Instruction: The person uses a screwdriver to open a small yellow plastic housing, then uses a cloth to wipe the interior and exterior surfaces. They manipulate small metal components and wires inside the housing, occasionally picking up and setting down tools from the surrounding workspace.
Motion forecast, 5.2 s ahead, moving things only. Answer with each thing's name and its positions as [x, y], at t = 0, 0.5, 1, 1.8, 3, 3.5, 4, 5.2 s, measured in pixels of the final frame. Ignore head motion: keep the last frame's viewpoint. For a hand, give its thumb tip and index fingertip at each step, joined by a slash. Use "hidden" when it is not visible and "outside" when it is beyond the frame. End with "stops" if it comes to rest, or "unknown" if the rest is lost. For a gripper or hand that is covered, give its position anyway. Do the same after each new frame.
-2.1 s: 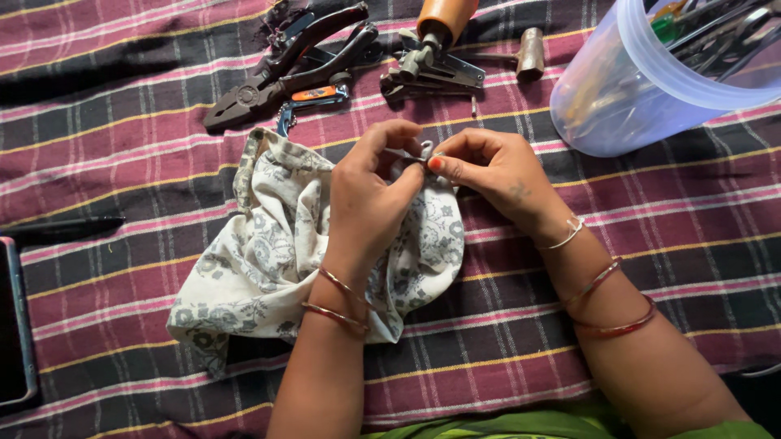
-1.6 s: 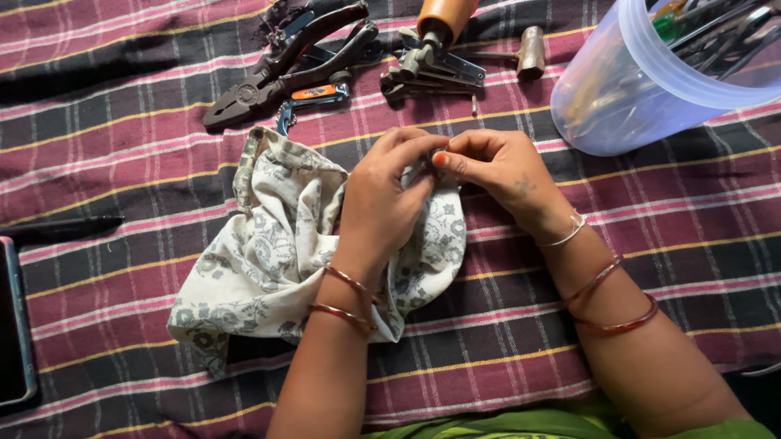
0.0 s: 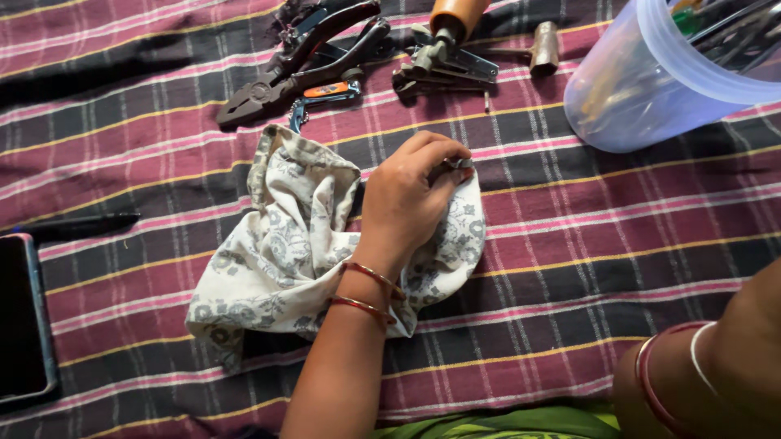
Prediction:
small metal nut: [454, 163] [455, 162] [453, 161] [453, 158] [453, 147] [451, 141] [449, 136] [455, 127]
left hand: [467, 170]/[464, 156] [468, 169]/[466, 154] [465, 170]/[462, 154] [470, 163]/[462, 150] [438, 160]/[444, 142] [441, 159]/[434, 148] [446, 149]/[437, 127] [451, 141]/[446, 120]

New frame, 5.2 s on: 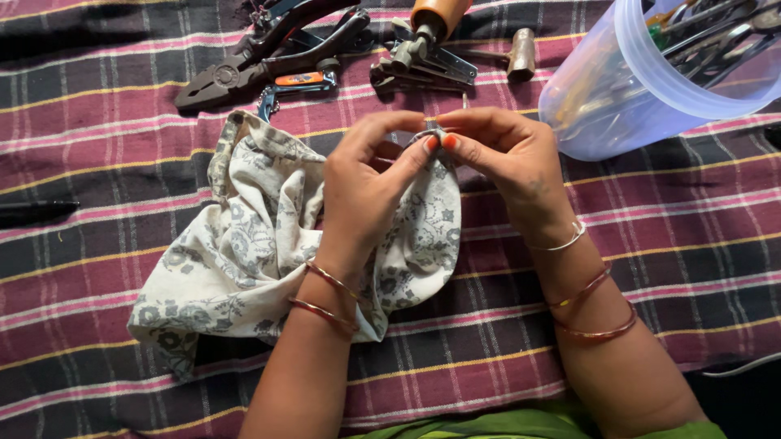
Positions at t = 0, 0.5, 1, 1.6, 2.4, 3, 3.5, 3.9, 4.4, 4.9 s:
small metal nut: [434, 133] [432, 142] [429, 151] [437, 153] [569, 80] [740, 48] hidden hidden hidden hidden
L-shaped metal hex key: [436, 87] [436, 87] [436, 87] [436, 87] [436, 87] [436, 87] [436, 87] [436, 87] [442, 95] [450, 109]
left hand: [429, 148]/[425, 125] [427, 152]/[433, 126] [435, 157]/[434, 121] [446, 169]/[439, 136] [430, 153]/[437, 129] [438, 156]/[443, 136] [437, 154]/[441, 134] [445, 166]/[434, 159] [440, 174]/[435, 157] [393, 146]/[372, 159]
right hand: [456, 142]/[446, 121] [448, 152]/[436, 128] [449, 152]/[448, 145] [449, 145]/[446, 158] [606, 86]/[552, 97] [733, 103]/[716, 85] [711, 93]/[685, 89] [488, 108]/[486, 85] [459, 128]/[462, 113] [455, 134]/[472, 134]

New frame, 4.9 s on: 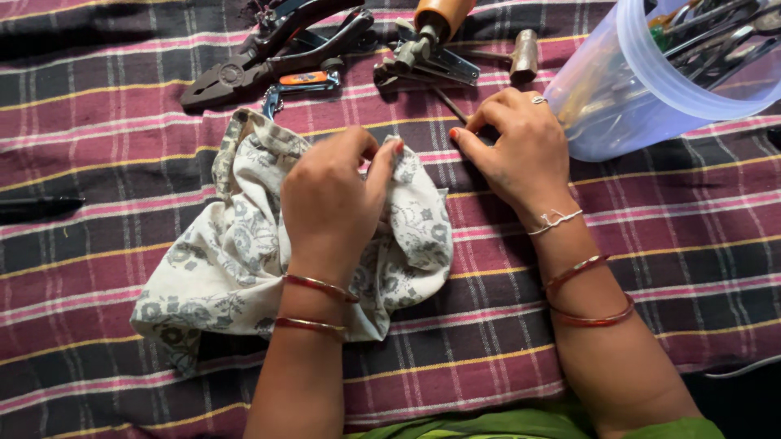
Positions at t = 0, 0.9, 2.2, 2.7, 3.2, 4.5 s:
white floral cloth: [271, 239] [247, 235] [282, 237] stops
L-shaped metal hex key: [453, 107] [434, 121] [442, 137] [444, 126] [445, 113] [443, 125]
left hand: [395, 144]/[374, 157] [274, 104]/[284, 124] [413, 148]/[435, 120] [413, 153]/[430, 117] [415, 146]/[422, 120] [424, 141]/[422, 129]
right hand: [456, 132]/[474, 132] [456, 131]/[457, 121] [444, 146]/[441, 130] [440, 144]/[439, 138] [471, 119]/[459, 120] [451, 131]/[444, 146]

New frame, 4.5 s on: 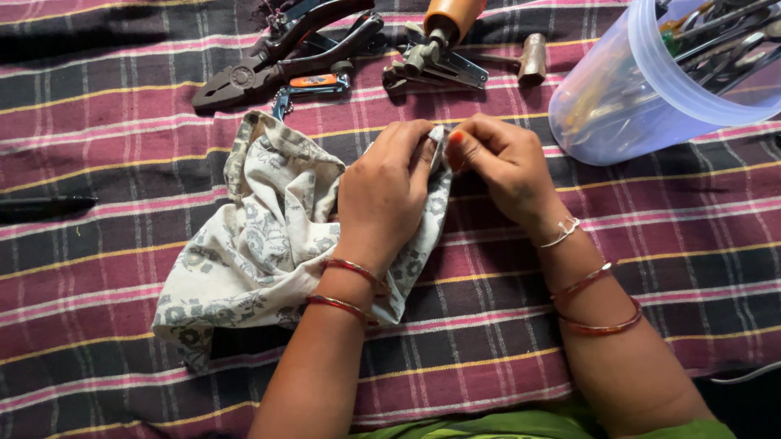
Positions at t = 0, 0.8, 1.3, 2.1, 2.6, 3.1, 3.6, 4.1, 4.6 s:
L-shaped metal hex key: [451, 127] [481, 94] [463, 109] hidden hidden hidden hidden hidden hidden
left hand: [432, 143]/[430, 131] [412, 129]/[411, 117] [423, 121]/[430, 116] [428, 154]/[439, 124] [436, 145]/[436, 139] [431, 131]/[430, 151] [428, 133]/[449, 150] [446, 135]/[441, 146] [458, 142]/[450, 154]
right hand: [459, 133]/[452, 147] [539, 80]/[509, 106] [485, 110]/[471, 128] [458, 136]/[450, 143] [457, 134]/[446, 143] [454, 139]/[445, 140] [459, 137]/[450, 146] [468, 126]/[452, 134] [469, 120]/[453, 134]

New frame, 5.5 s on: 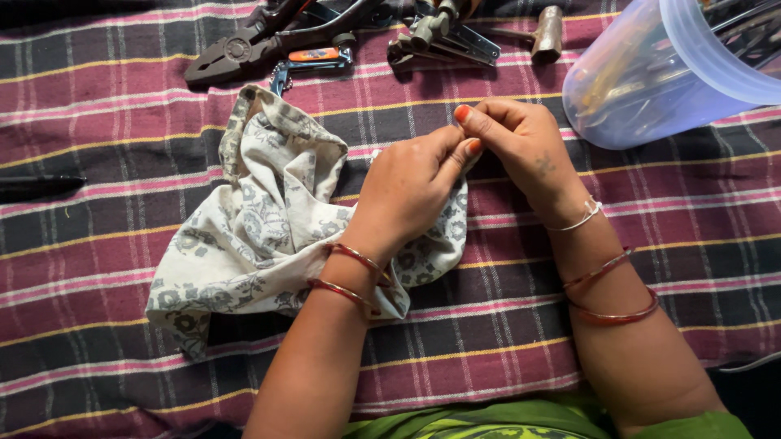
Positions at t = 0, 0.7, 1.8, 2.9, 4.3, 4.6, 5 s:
left hand: [475, 146]/[466, 149] [480, 146]/[470, 147] [473, 153]/[467, 153] [478, 151]/[472, 146] [462, 148]/[444, 161] stops
right hand: [469, 114]/[460, 131] [471, 115]/[466, 135] [465, 118]/[467, 128] [492, 90]/[482, 118] [507, 79]/[497, 103] [477, 100]/[471, 120] [489, 88]/[482, 109]

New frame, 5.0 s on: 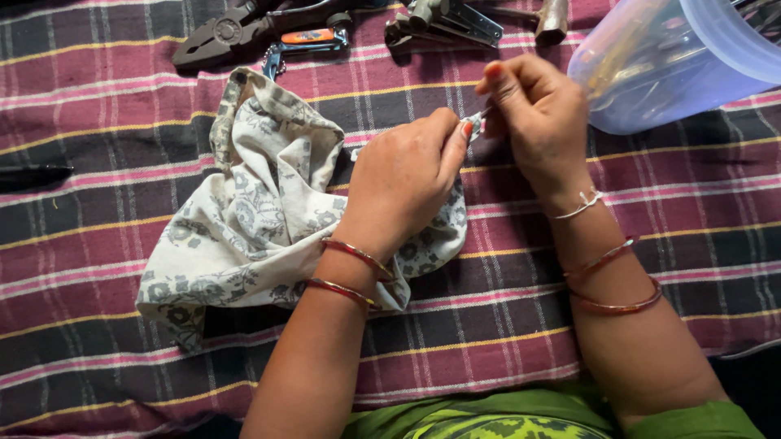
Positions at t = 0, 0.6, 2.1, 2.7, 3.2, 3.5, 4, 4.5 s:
L-shaped metal hex key: [487, 111] [503, 78] [487, 103] [470, 135] [472, 128] [474, 124] [477, 117] [471, 126]
left hand: [467, 126]/[448, 143] [465, 123]/[449, 137] [417, 76]/[432, 86] [443, 92]/[449, 98] [455, 106]/[456, 101] [452, 114]/[456, 105] [452, 109]/[440, 120] [469, 125]/[460, 142]
right hand: [495, 67]/[486, 91] [487, 79]/[468, 87] [495, 77]/[478, 108] [470, 117]/[455, 135] [461, 126]/[458, 147] [460, 132]/[453, 133] [470, 127]/[466, 106] [470, 113]/[484, 99]

